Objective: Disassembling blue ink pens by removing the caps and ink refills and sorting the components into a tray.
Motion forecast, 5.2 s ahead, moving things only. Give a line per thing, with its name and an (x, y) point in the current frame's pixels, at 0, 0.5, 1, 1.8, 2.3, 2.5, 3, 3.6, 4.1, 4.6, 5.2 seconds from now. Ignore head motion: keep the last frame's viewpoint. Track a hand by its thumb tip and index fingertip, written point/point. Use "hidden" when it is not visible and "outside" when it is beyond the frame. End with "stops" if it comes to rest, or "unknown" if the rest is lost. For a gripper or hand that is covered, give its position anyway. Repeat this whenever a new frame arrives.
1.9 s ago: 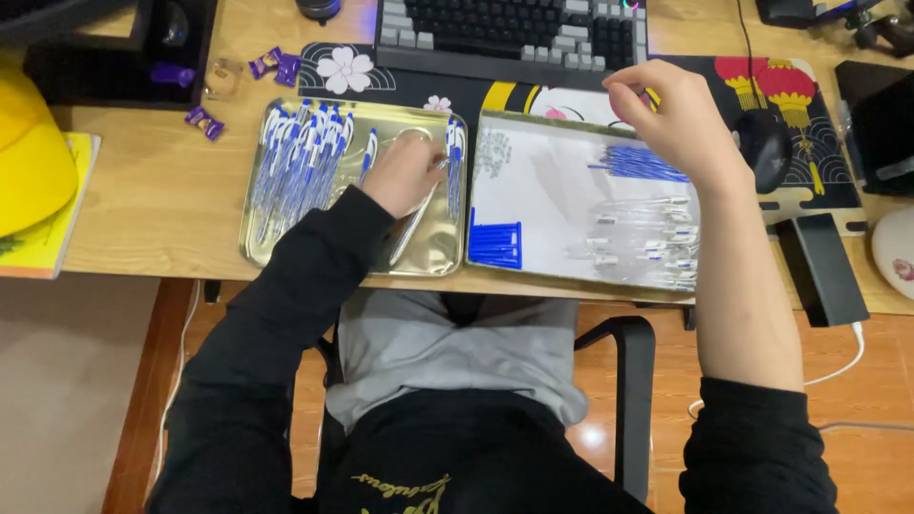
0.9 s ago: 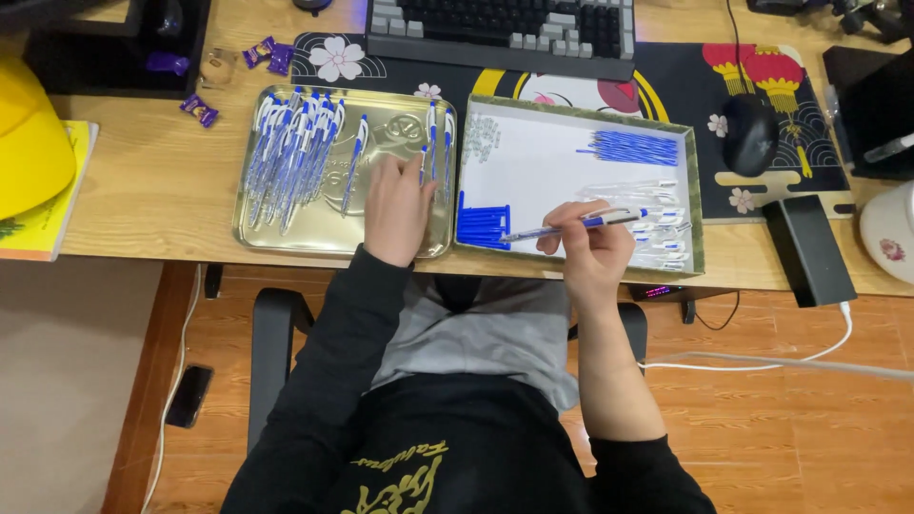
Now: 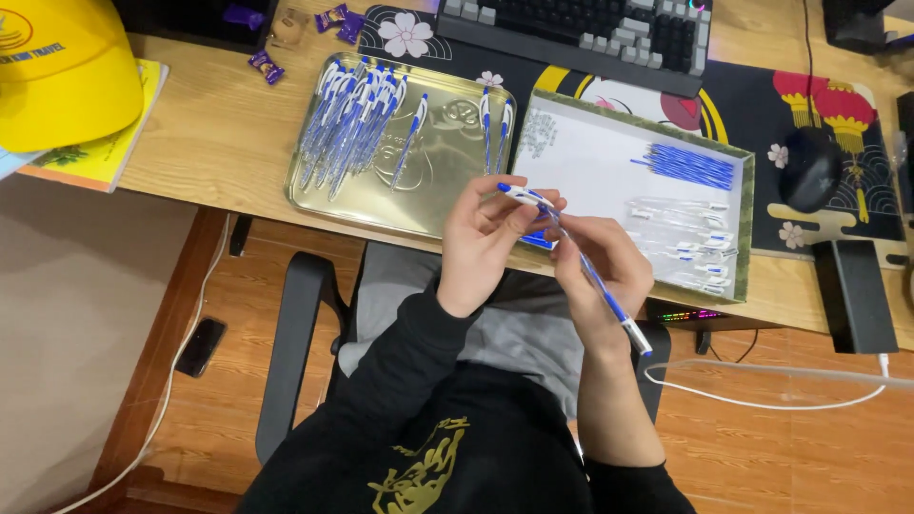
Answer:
blue and white pen: (603, 290) (609, 277) (622, 300) (573, 251) (604, 262) (651, 248) (691, 210) (576, 124) (587, 208) (714, 188) (725, 248)
pen with clear barrel and white clip: (531, 200) (541, 209) (564, 254) (477, 257) (595, 200) (627, 153) (663, 143) (540, 102) (527, 181) (611, 202) (695, 223)
blue pen cap: hidden hidden (581, 248) (518, 221) hidden hidden hidden hidden hidden hidden hidden
thin blue ink refill: hidden hidden hidden hidden hidden (573, 241) (583, 205) (525, 200) (503, 191) (679, 154) (690, 176)
left hand: (532, 206)/(525, 177) (548, 211)/(541, 193) (574, 261)/(572, 236) (462, 228)/(457, 198) (534, 223)/(545, 220) (571, 249)/(584, 240) (565, 246)/(571, 237) (529, 242)/(535, 236) (512, 222)/(518, 216) (469, 213)/(483, 202) (466, 207)/(479, 194)
right hand: (558, 234)/(562, 219) (566, 226)/(561, 218) (578, 250)/(573, 240) (516, 219)/(514, 215) (564, 214)/(566, 201) (607, 177)/(601, 179) (629, 164)/(615, 168) (541, 125)/(562, 148) (516, 198)/(499, 188) (705, 164)/(698, 158) (687, 238)/(687, 217)

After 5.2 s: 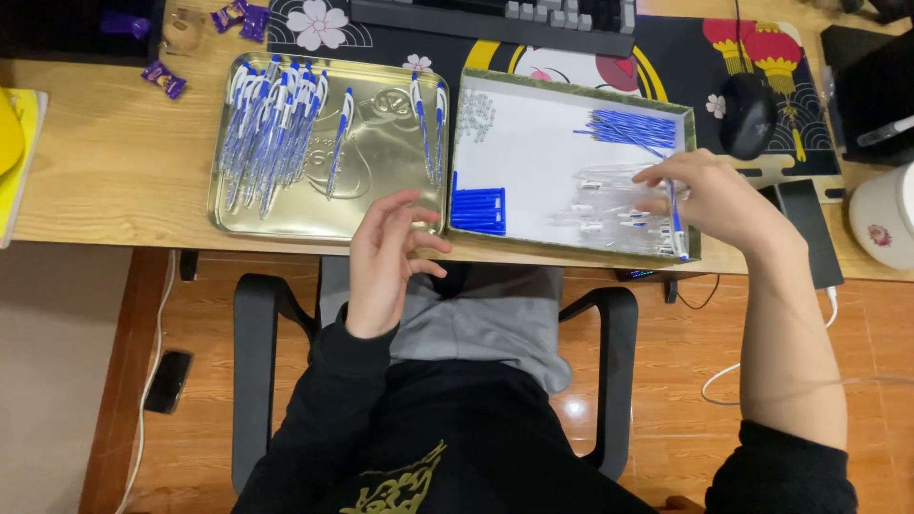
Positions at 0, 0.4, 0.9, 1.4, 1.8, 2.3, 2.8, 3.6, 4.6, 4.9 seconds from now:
blue and white pen: (674, 214) (570, 236) (477, 239) (452, 239) (452, 238) (441, 238) (447, 237) (453, 246) (551, 240) (538, 371)
black computer mouse: (747, 116) (747, 116) (750, 112) (742, 105) (742, 99) (729, 108) (730, 111) (752, 113) (766, 132) (766, 132)
left hand: (408, 212)/(420, 196) (544, 259)/(550, 228) (480, 267)/(481, 250) (462, 254)/(460, 240) (461, 250)/(462, 236) (444, 246)/(454, 229) (452, 249)/(461, 234) (458, 256)/(471, 241) (543, 275)/(548, 256) (445, 208)/(469, 203)
right hand: (637, 210)/(635, 187) (558, 206)/(567, 184) (754, 106)/(773, 84) (726, 106)/(762, 79) (725, 107)/(766, 72) (716, 114)/(753, 83) (714, 114)/(749, 92) (735, 114)/(760, 91) (589, 249)/(573, 232) (532, 358)/(536, 357)

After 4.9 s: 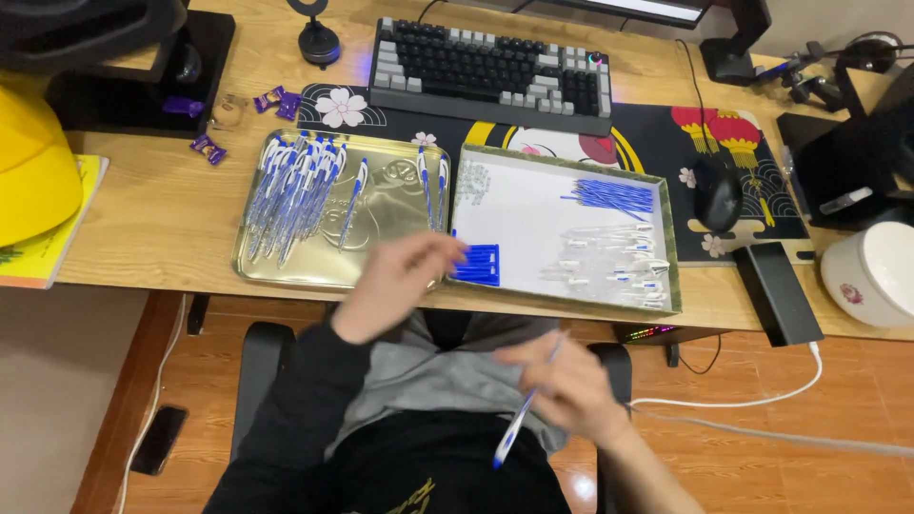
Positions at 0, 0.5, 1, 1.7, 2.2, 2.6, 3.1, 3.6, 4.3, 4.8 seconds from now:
blue and white pen: (528, 404) (477, 461) (748, 182) (701, 185) (702, 192) (747, 234) (559, 328) (537, 324) (532, 343) (571, 326)
pen with clear barrel and white clip: (424, 183) (422, 181) (407, 190) (423, 192) (434, 198) (449, 205) (470, 257) (458, 262) (479, 304) (489, 302)
blue pen cap: hidden hidden hidden hidden hidden hidden hidden hidden (486, 302) (522, 297)
black computer mouse: (717, 194) (717, 194) (717, 194) (687, 176) (694, 178) (696, 193) stops
left hand: (446, 255)/(466, 252) (422, 206)/(431, 187) (379, 214)/(402, 175) (410, 211)/(427, 183) (426, 207)/(435, 189) (453, 218)/(456, 186) (455, 250)/(457, 246) (450, 263)/(450, 255) (496, 300)/(488, 295) (492, 304)/(494, 292)
right hand: (522, 390)/(527, 392) (464, 454)/(446, 442) (726, 166)/(746, 159) (678, 187)/(694, 158) (682, 186)/(704, 164) (760, 194)/(767, 162) (513, 293)/(515, 280) (487, 280)/(486, 269) (487, 303)/(481, 289) (538, 289)/(522, 289)

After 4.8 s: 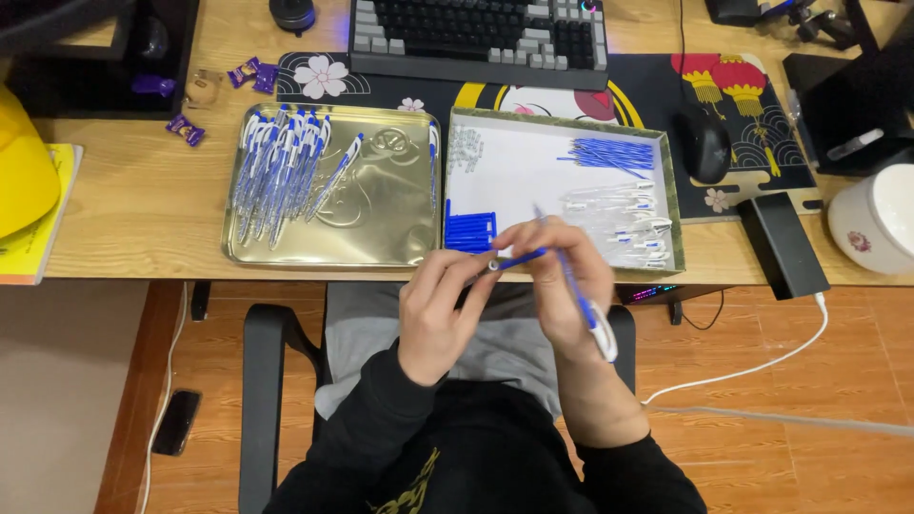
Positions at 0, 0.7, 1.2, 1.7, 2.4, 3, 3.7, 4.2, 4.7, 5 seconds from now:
blue and white pen: (576, 286) (495, 259) (548, 248) (567, 195) (531, 167) (650, 161) (682, 192) (723, 166) (703, 149) (698, 140)
pen with clear barrel and white clip: (490, 267) (439, 261) (516, 183) (512, 143) (493, 168) (564, 179) (636, 189) hidden hidden hidden
pen with clear barrel and white clip: (337, 173) (337, 173) (337, 173) (337, 173) (337, 173) (337, 173) (337, 173) (337, 173) (349, 165) (350, 155)
blue pen cap: (523, 258) (467, 226) hidden hidden hidden hidden hidden hidden hidden hidden
thin blue ink refill: hidden hidden (494, 237) (492, 201) (436, 194) (608, 148) hidden hidden hidden hidden
black computer mouse: (703, 144) (703, 144) (703, 144) (703, 144) (703, 144) (703, 144) (703, 144) (703, 144) (702, 132) (699, 122)
left hand: (493, 269)/(494, 256) (412, 236)/(407, 220) (491, 249)/(500, 238) (475, 245)/(482, 236) (449, 236)/(460, 231) (441, 238)/(454, 214) (376, 201)/(383, 176) (332, 165)/(332, 164) (348, 180)/(340, 158) (340, 173)/(340, 158)
right hand: (539, 249)/(523, 251) (458, 237)/(459, 220) (496, 198)/(490, 195) (505, 161)/(492, 172) (454, 168)/(453, 172) (636, 149)/(622, 140) (643, 179)/(641, 172) (697, 130)/(691, 129) (687, 140)/(710, 107) (689, 124)/(702, 99)

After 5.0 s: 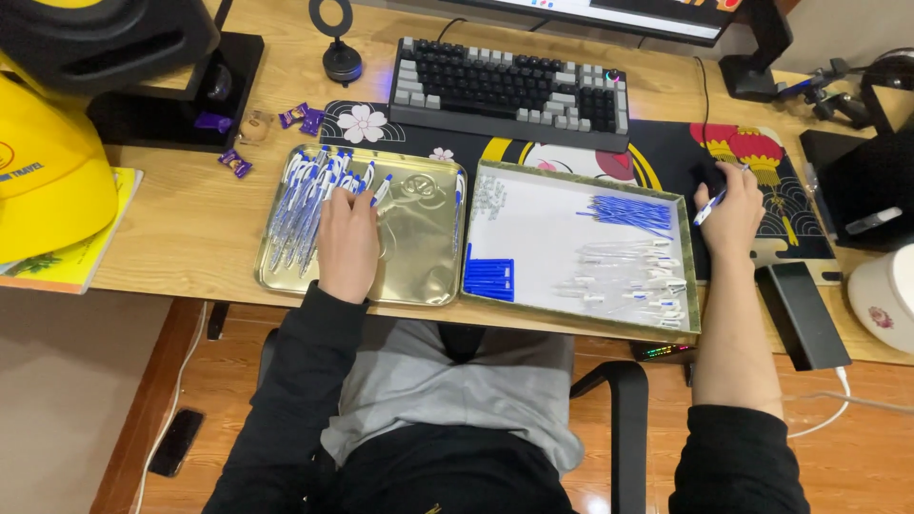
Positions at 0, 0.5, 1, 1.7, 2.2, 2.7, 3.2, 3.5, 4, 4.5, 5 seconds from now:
blue and white pen: (713, 204) (718, 211) (719, 214) (760, 262) (582, 346) (577, 338) (547, 350) (610, 354) (504, 309) (534, 301) (650, 202)
pen with clear barrel and white clip: (378, 196) (386, 194) (383, 196) (416, 250) (480, 282) (476, 277) (508, 306) (518, 329) (433, 312) (511, 257) (606, 125)
blue pen cap: hidden hidden hidden hidden hidden hidden (513, 304) (550, 316) (480, 278) hidden hidden
black computer mouse: (714, 187) (717, 194) (720, 194) (724, 208) stops
left hand: (367, 211)/(368, 197) (387, 207)/(386, 191) (383, 207)/(384, 184) (437, 254)/(418, 223) (487, 278)/(489, 256) (488, 275)/(491, 259) (518, 310)/(512, 292) (511, 332)/(514, 317) (425, 282)/(428, 258) (469, 244)/(469, 238) (482, 251)/(490, 241)
right hand: (704, 188)/(717, 165) (707, 197)/(726, 176) (710, 202)/(732, 181) (783, 231)/(748, 196) (529, 294)/(528, 290) (520, 284)/(514, 281) (506, 305)/(502, 290) (561, 306)/(539, 306) (471, 281)/(473, 275) (494, 258)/(498, 231) (587, 137)/(575, 127)

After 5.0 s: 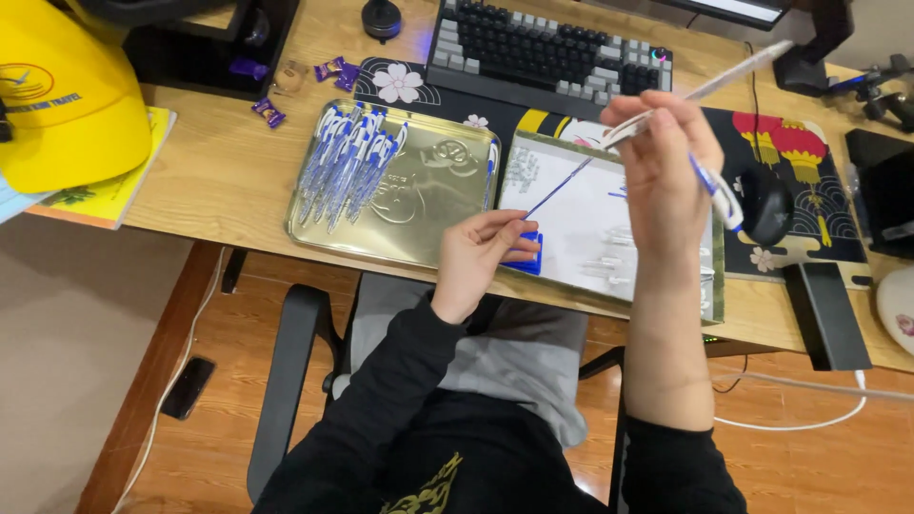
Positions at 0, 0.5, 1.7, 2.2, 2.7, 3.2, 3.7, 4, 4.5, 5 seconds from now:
blue and white pen: (710, 186) (639, 164) (692, 222) (710, 284) (598, 253) (490, 258) (490, 254) (494, 226) (496, 227) (576, 277)
pen with clear barrel and white clip: (688, 97) (605, 102) hidden (668, 256) hidden hidden hidden hidden hidden hidden
thin blue ink refill: (558, 188) (523, 188) (656, 183) hidden hidden hidden hidden hidden hidden hidden
black computer mouse: (765, 204) (765, 204) (765, 204) (765, 204) (765, 204) (758, 188) (730, 157) (734, 167) (731, 165) (739, 179)
left hand: (521, 224)/(528, 216) (496, 226)/(499, 218) (447, 229)/(451, 206) (418, 207)/(419, 185) (592, 286)/(595, 255) (495, 270)/(508, 261) (498, 258)/(509, 246) (482, 248)/(500, 249) (481, 255)/(500, 254) (570, 300)/(573, 271)
right hand: (650, 113)/(639, 102) (579, 120)/(569, 131) (677, 189)/(672, 169) (677, 265)/(676, 258) (602, 253)/(590, 219) (743, 181)/(778, 154) (719, 168)/(729, 147) (766, 156)/(785, 129) (720, 175)/(735, 148) (599, 285)/(579, 253)

